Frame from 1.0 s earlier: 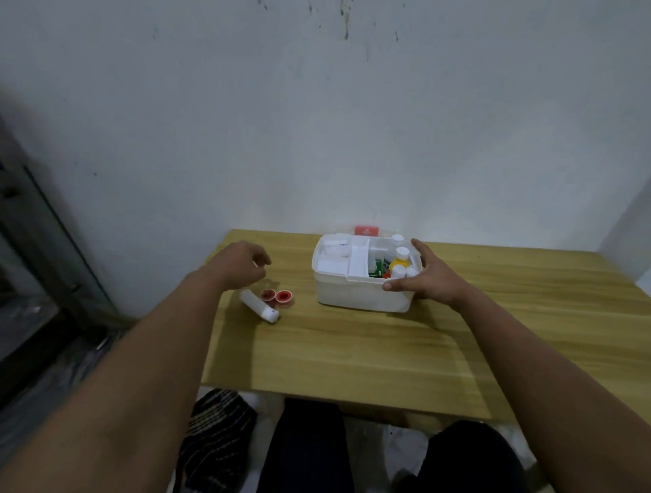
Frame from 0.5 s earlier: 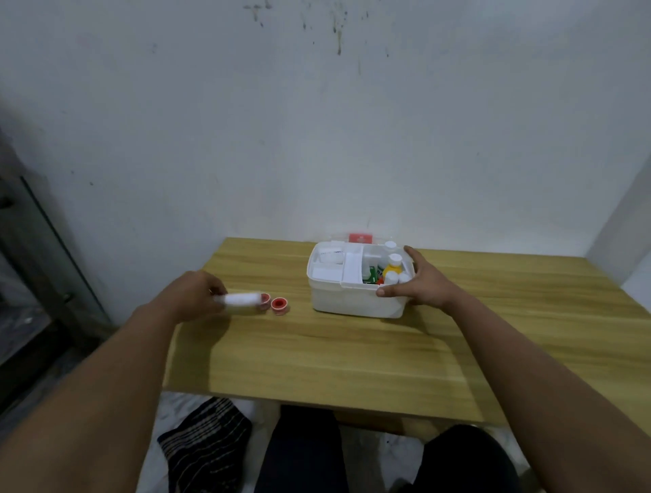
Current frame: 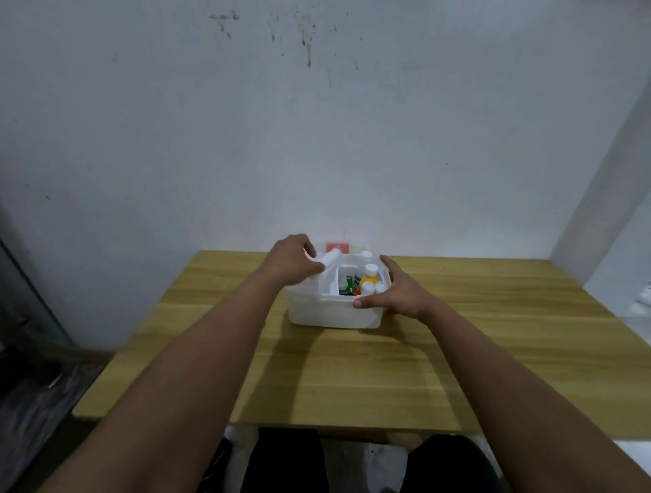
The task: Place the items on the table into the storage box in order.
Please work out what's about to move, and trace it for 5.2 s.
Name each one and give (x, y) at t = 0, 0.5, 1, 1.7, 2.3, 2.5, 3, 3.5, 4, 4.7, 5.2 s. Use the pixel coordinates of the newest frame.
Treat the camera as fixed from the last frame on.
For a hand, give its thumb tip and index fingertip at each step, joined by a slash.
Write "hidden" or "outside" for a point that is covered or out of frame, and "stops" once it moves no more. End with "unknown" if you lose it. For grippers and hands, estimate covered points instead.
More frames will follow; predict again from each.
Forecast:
white gauze bandage roll: (328, 259) (327, 275) stops
pair of red and white tape rolls: (249, 320) (249, 320) (256, 312) (261, 308) (262, 309) (261, 310) (249, 300) (315, 271) (316, 277) (315, 275) (311, 280)
left hand: (323, 268)/(313, 257) (286, 252)/(290, 254) (265, 320)/(249, 302) (272, 310)/(256, 297) (274, 314)/(267, 298) (268, 312)/(265, 310) (256, 304)/(253, 293) (318, 282)/(319, 266) (309, 287)/(303, 286) (307, 284)/(302, 285) (313, 280)/(311, 263)

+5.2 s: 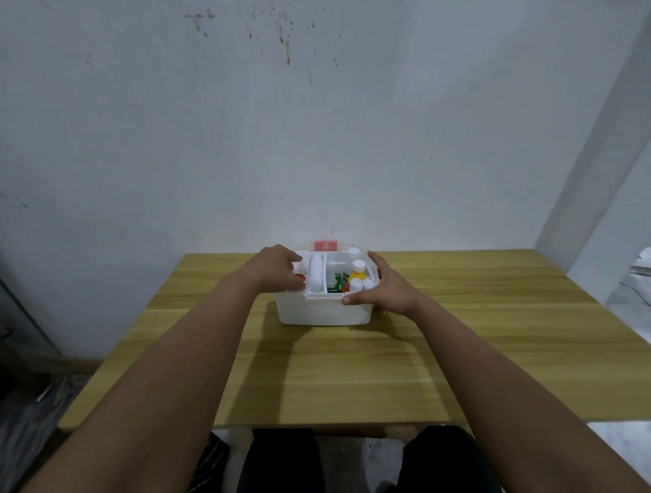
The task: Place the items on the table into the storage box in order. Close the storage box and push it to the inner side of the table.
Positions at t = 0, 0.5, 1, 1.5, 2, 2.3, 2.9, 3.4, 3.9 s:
white first aid box with clear lid and red latch: (325, 290) (325, 290) (325, 290) (325, 285) (324, 288) (323, 296) (324, 295) (336, 274) (339, 251)
left hand: (301, 279)/(299, 262) (289, 269)/(285, 253) (289, 231)/(287, 255) (286, 205)/(286, 232) (281, 203)/(279, 224) (295, 264)/(281, 255) (296, 279)/(277, 256) (312, 259)/(294, 240) (320, 236)/(303, 223)
right hand: (341, 303)/(368, 254) (357, 249)/(368, 252) (360, 237)/(361, 257) (357, 210)/(359, 229) (374, 203)/(368, 242) (347, 255)/(361, 258) (326, 306)/(371, 259) (356, 263)/(383, 245) (355, 238)/(380, 228)

